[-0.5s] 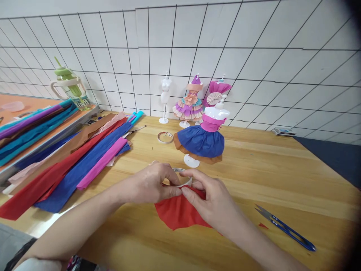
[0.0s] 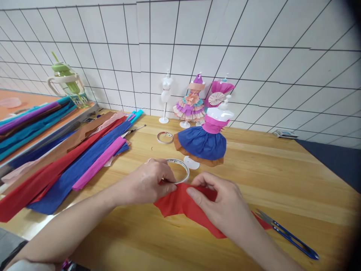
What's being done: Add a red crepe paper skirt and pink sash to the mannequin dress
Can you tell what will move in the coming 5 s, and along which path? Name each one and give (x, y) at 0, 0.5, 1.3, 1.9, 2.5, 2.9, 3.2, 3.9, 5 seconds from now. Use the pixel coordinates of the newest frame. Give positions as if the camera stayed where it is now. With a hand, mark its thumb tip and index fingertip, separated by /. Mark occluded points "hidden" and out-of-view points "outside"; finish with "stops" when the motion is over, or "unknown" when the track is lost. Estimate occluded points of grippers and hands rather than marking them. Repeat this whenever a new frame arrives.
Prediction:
red crepe paper skirt piece: (185, 203) (176, 198) (182, 202) (183, 204) (184, 210) (184, 208) (183, 207) (185, 205) (200, 211)
white tape roll: (176, 171) (174, 169) (176, 174) (178, 176) (177, 183) (179, 181) (184, 187) (181, 182) (184, 174)
left hand: (173, 184)/(169, 195) (172, 182)/(168, 193) (170, 187)/(165, 197) (176, 191)/(168, 201) (182, 199)/(172, 203) (182, 189)/(169, 193) (184, 192)/(171, 196) (181, 189)/(172, 193) (186, 189)/(178, 199)
right hand: (189, 186)/(194, 193) (185, 203)/(186, 216) (188, 189)/(189, 199) (188, 193)/(187, 202) (180, 194)/(188, 196) (185, 191)/(184, 189) (186, 197)/(181, 193) (194, 194)/(198, 203) (197, 191)/(201, 205)

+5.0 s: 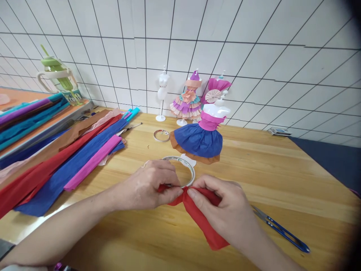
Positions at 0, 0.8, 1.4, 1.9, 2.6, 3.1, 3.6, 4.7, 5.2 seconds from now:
red crepe paper skirt piece: (195, 209) (182, 207) (175, 204) (182, 217) (175, 229) (176, 262) (202, 256) (198, 220) (207, 222)
white tape roll: (179, 172) (179, 178) (178, 182) (177, 186) (181, 199) (178, 209) (186, 202) hidden (196, 183)
left hand: (180, 188)/(173, 197) (181, 186)/(170, 194) (177, 187)/(156, 187) (183, 197)/(164, 197) (180, 209)/(153, 207) (174, 232)/(156, 223) (185, 220)/(171, 219) (202, 198)/(183, 197) (196, 199)/(188, 201)
right hand: (192, 189)/(196, 203) (180, 190)/(187, 192) unknown

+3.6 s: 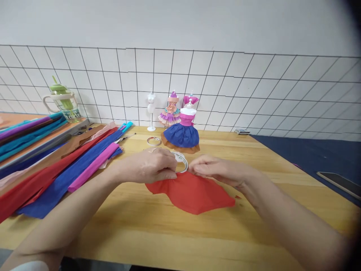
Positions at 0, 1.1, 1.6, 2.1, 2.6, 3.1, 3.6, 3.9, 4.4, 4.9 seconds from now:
red crepe paper skirt piece: (191, 193) (188, 182) (195, 184) (191, 183) (193, 186) (185, 180) (184, 181) (187, 181) (188, 181) (181, 182)
white tape roll: (177, 163) hidden (184, 160) (184, 160) (184, 161) (181, 159) (180, 158) (181, 158) (180, 157) (186, 163)
left hand: (177, 173)/(168, 179) (188, 163)/(176, 170) (185, 170)/(180, 176) (187, 170)/(181, 176) (188, 176)/(177, 179) (184, 170)/(175, 175) (184, 169)/(177, 175) (186, 170)/(178, 175) (186, 171)/(177, 177) (189, 165)/(174, 174)

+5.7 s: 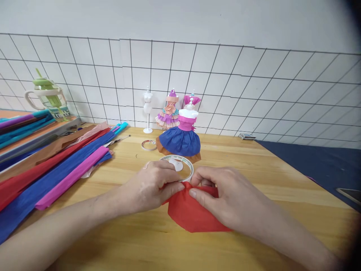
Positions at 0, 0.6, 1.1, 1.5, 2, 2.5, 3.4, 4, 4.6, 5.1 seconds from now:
red crepe paper skirt piece: (191, 209) (188, 206) (184, 201) (184, 208) (183, 204) (181, 200) (182, 200) (184, 202) (180, 206) (181, 197)
left hand: (185, 183)/(174, 194) (186, 183)/(177, 193) (188, 187)/(183, 192) (185, 202)/(173, 203) (179, 184)/(166, 196) (181, 184)/(174, 196) (182, 181)/(174, 193) (184, 185)/(175, 197) (183, 185)/(170, 194) (171, 181)/(161, 193)
right hand: (194, 188)/(198, 194) (195, 186)/(198, 197) (194, 184)/(202, 197) (190, 188)/(206, 192) (196, 185)/(202, 191) (191, 190)/(193, 202) (193, 186)/(195, 197) (191, 182)/(199, 189) (184, 184)/(182, 188) (192, 183)/(195, 190)

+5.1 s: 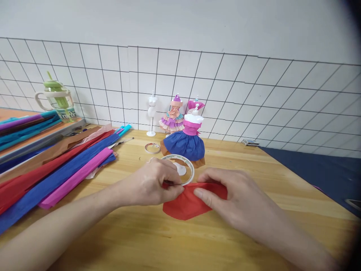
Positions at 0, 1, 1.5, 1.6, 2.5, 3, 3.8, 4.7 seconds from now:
left hand: (177, 185)/(168, 196) (180, 182)/(173, 195) (179, 179)/(173, 191) (179, 180)/(173, 192) (182, 183)/(178, 194) (183, 181)/(178, 193) (183, 180)/(181, 190) (185, 185)/(181, 195)
right hand: (199, 187)/(202, 195) (203, 183)/(201, 193) (204, 185)/(201, 197) (204, 185)/(202, 197) (197, 189)/(196, 199) (196, 184)/(199, 192) (197, 185)/(195, 194) (195, 184)/(205, 192)

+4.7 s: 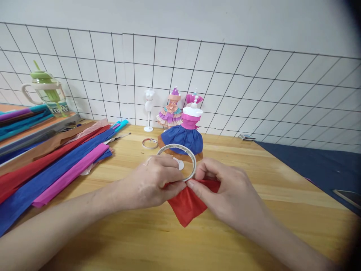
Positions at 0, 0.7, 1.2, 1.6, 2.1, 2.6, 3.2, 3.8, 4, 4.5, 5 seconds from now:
red crepe paper skirt piece: (188, 202) (185, 196) (184, 198) (183, 199) (184, 201) (185, 204) (185, 168) (163, 175) (163, 178) (163, 182) (164, 186)
white tape roll: (177, 163) (174, 160) (175, 161) (176, 162) (176, 162) (176, 164) (196, 139) (181, 147) (178, 149) (177, 151) (173, 156)
left hand: (183, 180)/(178, 190) (179, 174)/(173, 185) (177, 176)/(171, 188) (179, 178)/(171, 190) (180, 179)/(170, 191) (177, 181)/(166, 194) (128, 135)/(152, 157) (150, 189)/(153, 177) (138, 181)/(148, 177) (166, 213)/(166, 203) unknown
right hand: (192, 178)/(202, 187) (196, 179)/(200, 190) (198, 178)/(199, 186) (197, 182)/(201, 192) (196, 179)/(198, 190) (194, 179)/(198, 186) (206, 160)/(204, 164) (189, 167)/(188, 171) (185, 168)/(184, 172) (183, 170)/(182, 173) (179, 172)/(179, 177)

